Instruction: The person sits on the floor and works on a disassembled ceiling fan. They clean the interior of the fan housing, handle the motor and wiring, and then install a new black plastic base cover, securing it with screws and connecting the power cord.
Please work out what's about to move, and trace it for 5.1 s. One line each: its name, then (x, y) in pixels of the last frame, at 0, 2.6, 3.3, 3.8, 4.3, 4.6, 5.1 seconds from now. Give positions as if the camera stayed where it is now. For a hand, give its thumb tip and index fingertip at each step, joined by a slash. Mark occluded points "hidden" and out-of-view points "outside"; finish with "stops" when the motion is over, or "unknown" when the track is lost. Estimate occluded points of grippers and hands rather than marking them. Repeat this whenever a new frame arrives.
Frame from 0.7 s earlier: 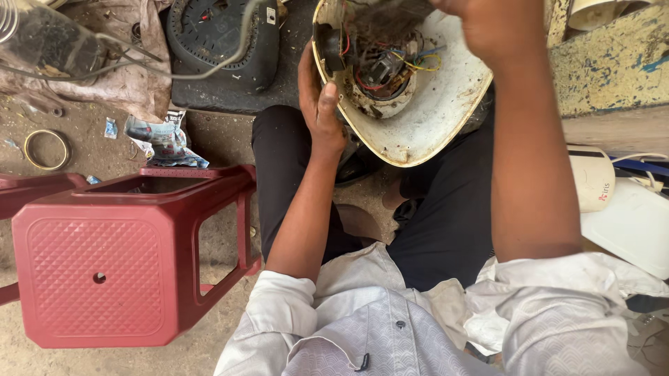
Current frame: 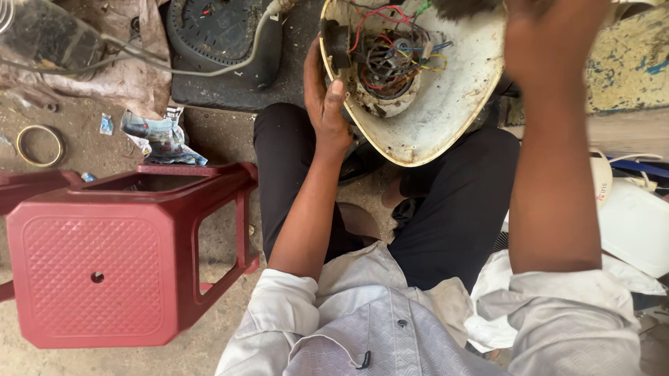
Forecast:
cream plastic housing with motor and wiring: (410, 65) (413, 67) (412, 70) (413, 72) (419, 75) stops
dark cleaning brush: (476, 6) (460, 48) (458, 51) (499, 63) (456, 98) (415, 101) (392, 105)
right hand: (506, 12)/(517, 4) (471, 41)/(481, 30) (480, 39)/(493, 29) (522, 68)/(525, 54) (465, 95)/(463, 91) (424, 108)/(423, 100) (388, 112)/(394, 99)

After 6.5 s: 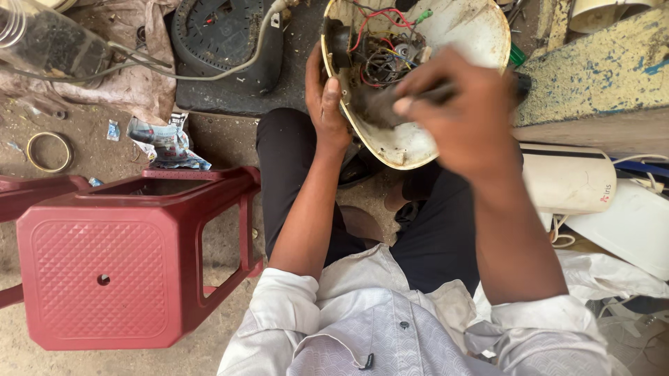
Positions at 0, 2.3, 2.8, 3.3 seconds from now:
dark cleaning brush: (402, 101) (457, 11) hidden hidden
right hand: (405, 102)/(415, 93) (459, 15)/(454, 15) unknown

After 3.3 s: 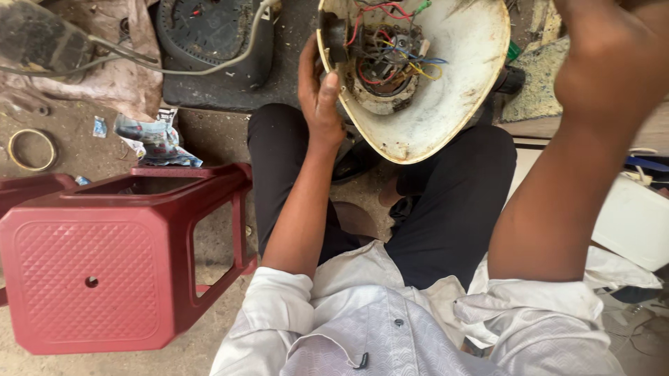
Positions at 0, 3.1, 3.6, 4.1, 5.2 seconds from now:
dark cleaning brush: hidden hidden hidden (451, 50) (542, 62)

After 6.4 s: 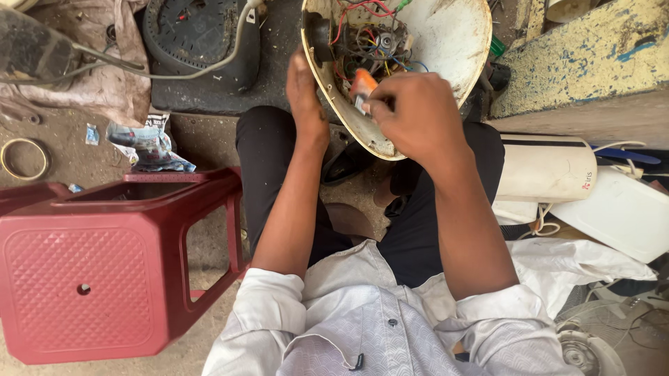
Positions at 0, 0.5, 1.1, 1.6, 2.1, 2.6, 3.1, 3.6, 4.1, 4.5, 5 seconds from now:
cream plastic housing with motor and wiring: (395, 59) (393, 57) (394, 56) (396, 59) (367, 80) (362, 82) (384, 65) (410, 63) (396, 67) stops
small orange packet: (363, 88) (444, 179) (445, 167) (446, 160) (415, 159) (411, 157) (453, 141) (441, 165) (433, 182) (386, 154) (376, 144)
left hand: (298, 67)/(309, 44) (320, 69)/(336, 70) (343, 87)/(361, 94) (299, 74)/(300, 30) (363, 81)/(297, 15) (362, 87)/(302, 26) (310, 78)/(314, 50) (380, 115)/(398, 110) (406, 143)/(412, 162) (377, 155)/(382, 154) (362, 121)/(372, 136)
right hand: (370, 106)/(376, 102) (434, 119)/(431, 109) (335, 103)/(340, 100) (467, 86)/(461, 107) (423, 107)/(408, 107) (418, 111)/(405, 109) (458, 51)/(468, 75) (362, 124)/(363, 120) (439, 125)/(446, 127) (400, 149)/(400, 135) (373, 149)/(385, 129)

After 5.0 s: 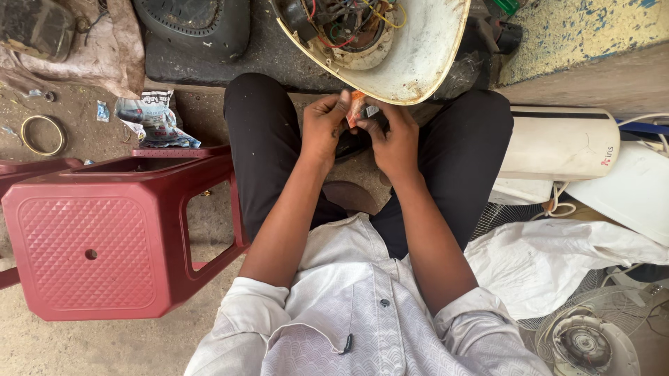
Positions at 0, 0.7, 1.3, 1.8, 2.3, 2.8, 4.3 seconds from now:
small orange packet: (358, 110) (344, 114) (332, 118) (332, 118) (332, 118) (332, 118) hidden
black plastic base cover: (191, 15) (191, 15) (191, 15) (191, 15) (191, 15) (191, 15) (269, 125)
left hand: (347, 89)/(359, 106) (338, 86)/(311, 74) (371, 123)/(370, 91) (368, 123)/(368, 99) (365, 112)/(370, 93) (317, 82)/(328, 96) (199, 172)/(207, 148)
right hand: (359, 119)/(371, 97) (392, 102)/(376, 98) (380, 104)/(378, 103) (379, 109)/(380, 98) (379, 113)/(384, 107) (404, 96)/(406, 89) (340, 136)/(328, 128)

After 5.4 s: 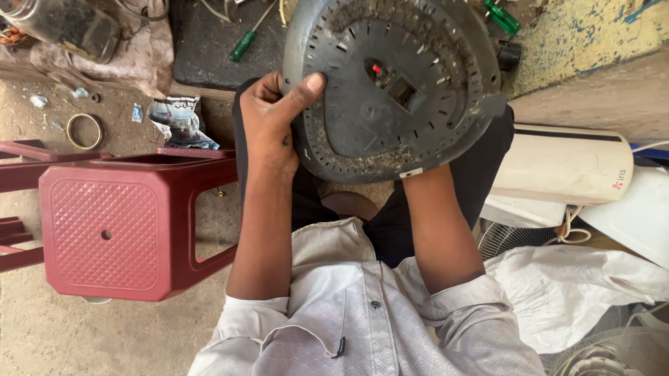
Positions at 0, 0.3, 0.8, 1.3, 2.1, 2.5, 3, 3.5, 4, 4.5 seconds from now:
black plastic base cover: (392, 86) (388, 93) (394, 102) (394, 104) (393, 103) (375, 96) (366, 111) (363, 122) (372, 147) (352, 189)
left hand: (316, 80)/(301, 91) (314, 94)/(295, 105) (288, 76)/(303, 90) (293, 83)/(310, 96) (279, 85)/(295, 107) (288, 113)/(274, 134) (319, 160)/(294, 135) (332, 169)/(313, 150) (321, 165)/(297, 115) (244, 130)/(302, 130)
right hand: (437, 54)/(405, 22) (453, 56)/(418, 21) (469, 66)/(430, 28) (454, 80)/(412, 47) (478, 102)/(430, 67) (496, 119)/(444, 79) (391, 123)/(444, 74) (389, 134)/(442, 82) (415, 165)/(463, 124) (400, 264)/(431, 265)

